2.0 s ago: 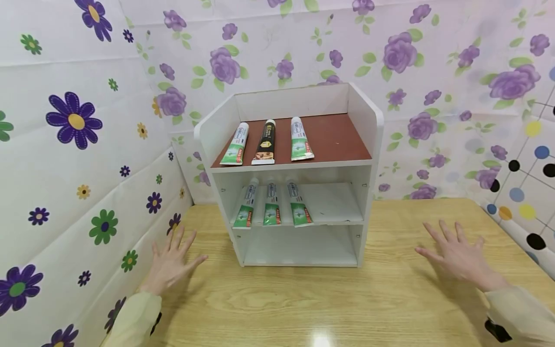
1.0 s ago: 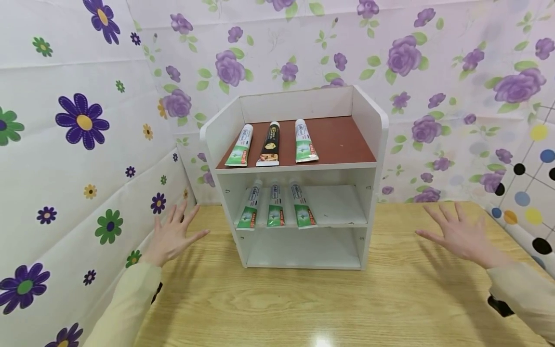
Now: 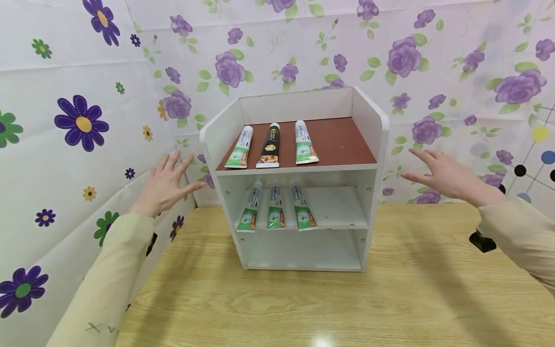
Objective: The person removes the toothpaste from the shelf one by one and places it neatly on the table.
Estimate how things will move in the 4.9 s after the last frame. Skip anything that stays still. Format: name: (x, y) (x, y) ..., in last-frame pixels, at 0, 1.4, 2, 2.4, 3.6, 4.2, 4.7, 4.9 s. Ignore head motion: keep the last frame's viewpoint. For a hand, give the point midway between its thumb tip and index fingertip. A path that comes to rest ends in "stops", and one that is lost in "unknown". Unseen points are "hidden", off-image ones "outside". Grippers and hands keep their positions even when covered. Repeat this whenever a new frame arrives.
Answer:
green and white toothpaste tube: (304, 143) (304, 143) (304, 143) (304, 143) (303, 143) (304, 140) (310, 114) (318, 100)
left hand: (197, 170) (201, 131) (211, 132) (211, 133) (211, 138) stops
right hand: (402, 162) (366, 84) (327, 106) (311, 125) (295, 144) (293, 142) (301, 113) (309, 102)

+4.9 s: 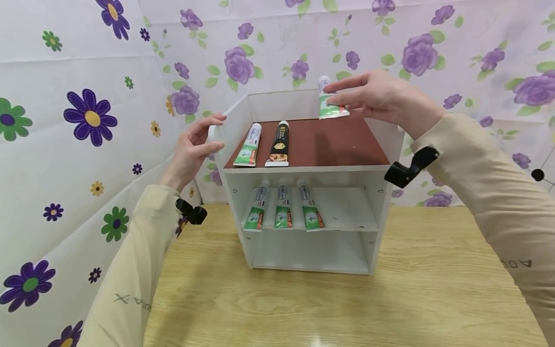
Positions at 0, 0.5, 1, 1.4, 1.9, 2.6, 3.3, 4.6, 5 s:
green and white toothpaste tube: (330, 98) (363, 82) (402, 83) (419, 102) (431, 137) (429, 204) (424, 234) (417, 249) (417, 249)
right hand: (322, 100) (357, 83) (400, 84) (417, 103) (427, 138) (421, 201) (412, 231) (408, 249) (409, 250)

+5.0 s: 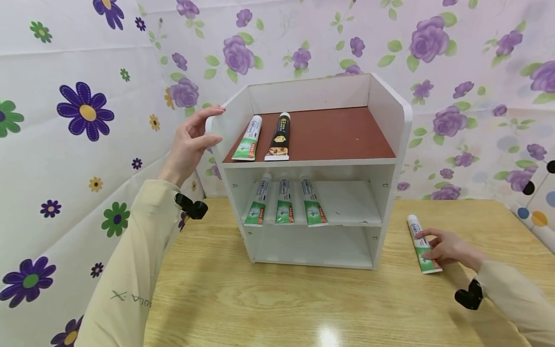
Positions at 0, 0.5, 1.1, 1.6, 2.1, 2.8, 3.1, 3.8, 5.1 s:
green and white toothpaste tube: (422, 245) (425, 244) (426, 246) (423, 249) (414, 257) stops
right hand: (414, 245) (414, 246) (414, 245) (415, 247) (419, 209) (422, 133) (420, 97) (360, 79) (284, 127)

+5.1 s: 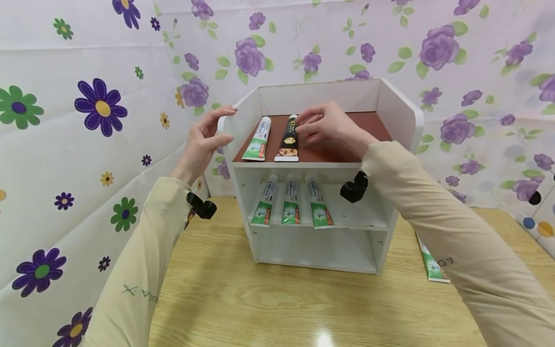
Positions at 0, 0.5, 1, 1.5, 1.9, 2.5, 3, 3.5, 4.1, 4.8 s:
black toothpaste tube: (290, 139) (290, 139) (289, 140) (294, 138) (300, 134) (310, 124) (338, 107) (387, 89) (432, 93) (454, 133)
right hand: (294, 129) (287, 133) (281, 135) (286, 133) (292, 128) (302, 119) (328, 97) (374, 82) (423, 87) (446, 124)

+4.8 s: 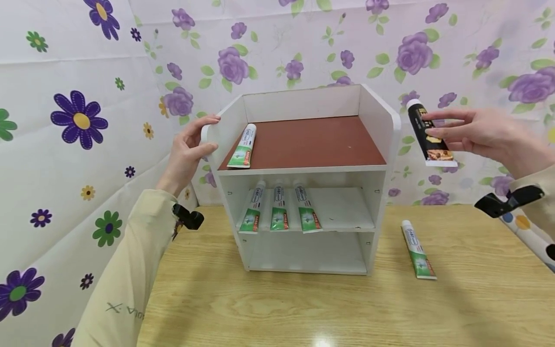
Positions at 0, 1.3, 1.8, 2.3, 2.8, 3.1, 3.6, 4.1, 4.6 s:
black toothpaste tube: (429, 134) (428, 213) (431, 229) (438, 238) (443, 245) (442, 246) (438, 247) stops
right hand: (422, 126) (416, 205) (418, 221) (423, 231) (427, 239) (427, 240) (424, 241) stops

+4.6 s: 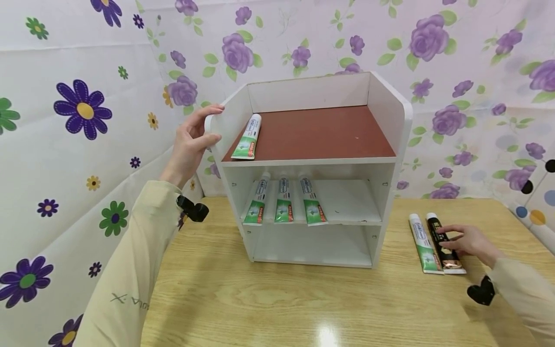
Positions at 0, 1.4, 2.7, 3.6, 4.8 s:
right hand: (431, 237) (435, 226) (406, 81) (315, 86) (249, 136)

